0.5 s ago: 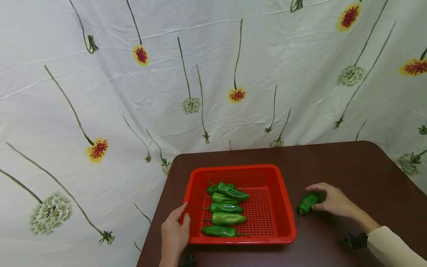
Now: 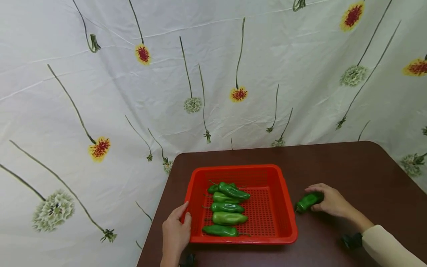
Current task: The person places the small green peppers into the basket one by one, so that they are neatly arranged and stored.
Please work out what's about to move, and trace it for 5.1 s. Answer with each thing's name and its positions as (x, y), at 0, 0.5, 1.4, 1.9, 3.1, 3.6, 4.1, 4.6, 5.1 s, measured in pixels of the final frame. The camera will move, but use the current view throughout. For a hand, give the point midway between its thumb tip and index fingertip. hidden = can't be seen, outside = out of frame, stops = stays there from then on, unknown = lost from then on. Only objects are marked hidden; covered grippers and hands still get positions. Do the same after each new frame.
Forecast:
small green pepper: (310, 201) (308, 199) (311, 197) (311, 182) (296, 164) (286, 159) (281, 157) (274, 156) hidden
right hand: (299, 199) (297, 198) (301, 196) (300, 183) (286, 165) (277, 159) (271, 158) (265, 157) unknown

